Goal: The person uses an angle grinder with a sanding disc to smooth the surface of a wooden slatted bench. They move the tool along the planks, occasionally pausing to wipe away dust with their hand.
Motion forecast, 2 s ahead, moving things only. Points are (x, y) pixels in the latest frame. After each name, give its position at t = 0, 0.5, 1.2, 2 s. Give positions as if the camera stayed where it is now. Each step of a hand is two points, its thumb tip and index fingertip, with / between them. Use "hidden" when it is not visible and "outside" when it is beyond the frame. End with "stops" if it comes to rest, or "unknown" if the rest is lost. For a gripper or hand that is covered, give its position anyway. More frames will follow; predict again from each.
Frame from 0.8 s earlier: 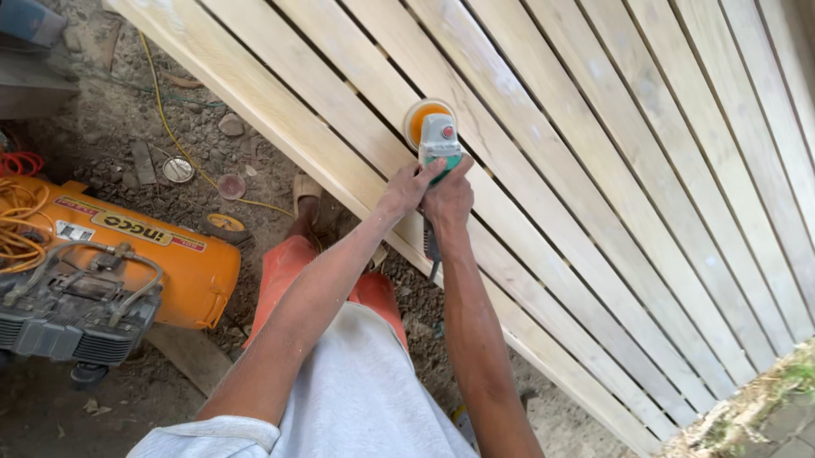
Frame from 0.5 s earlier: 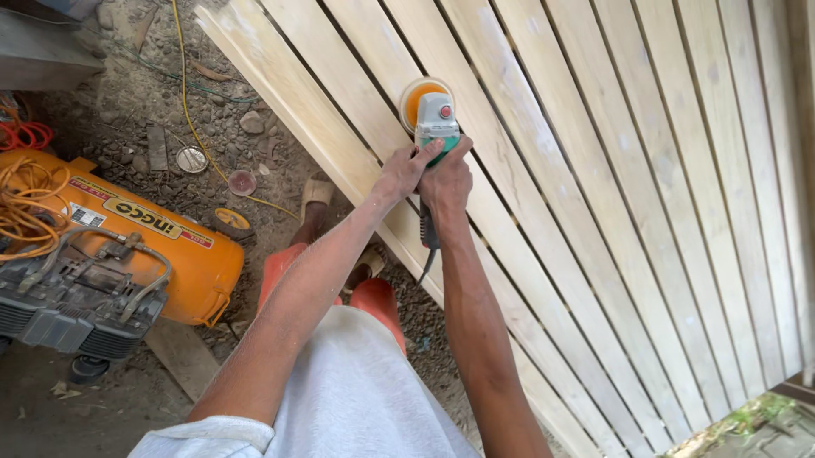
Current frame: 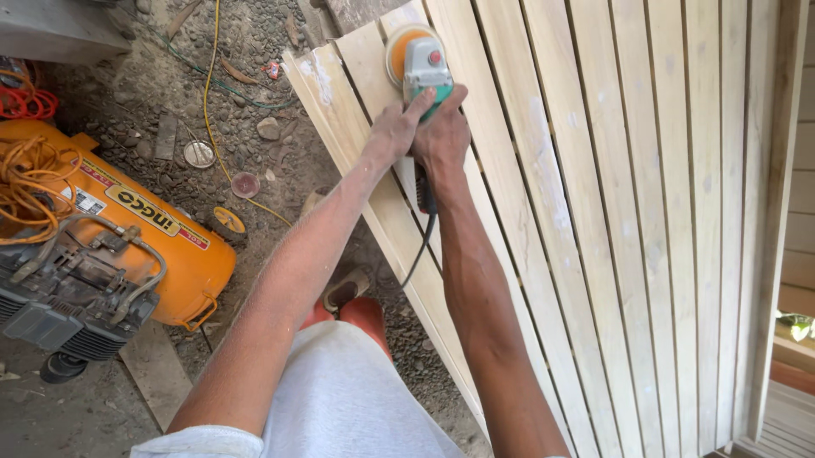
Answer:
angle grinder with orange sanding disc: (425, 76) (428, 50) (442, 23) (455, 120)
left hand: (430, 91)/(415, 116) (433, 65)/(416, 96) (445, 50)/(430, 84) (461, 134)/(435, 157)
right hand: (407, 97)/(449, 93) (407, 71)/(450, 69) (417, 50)/(461, 53) (431, 132)/(472, 136)

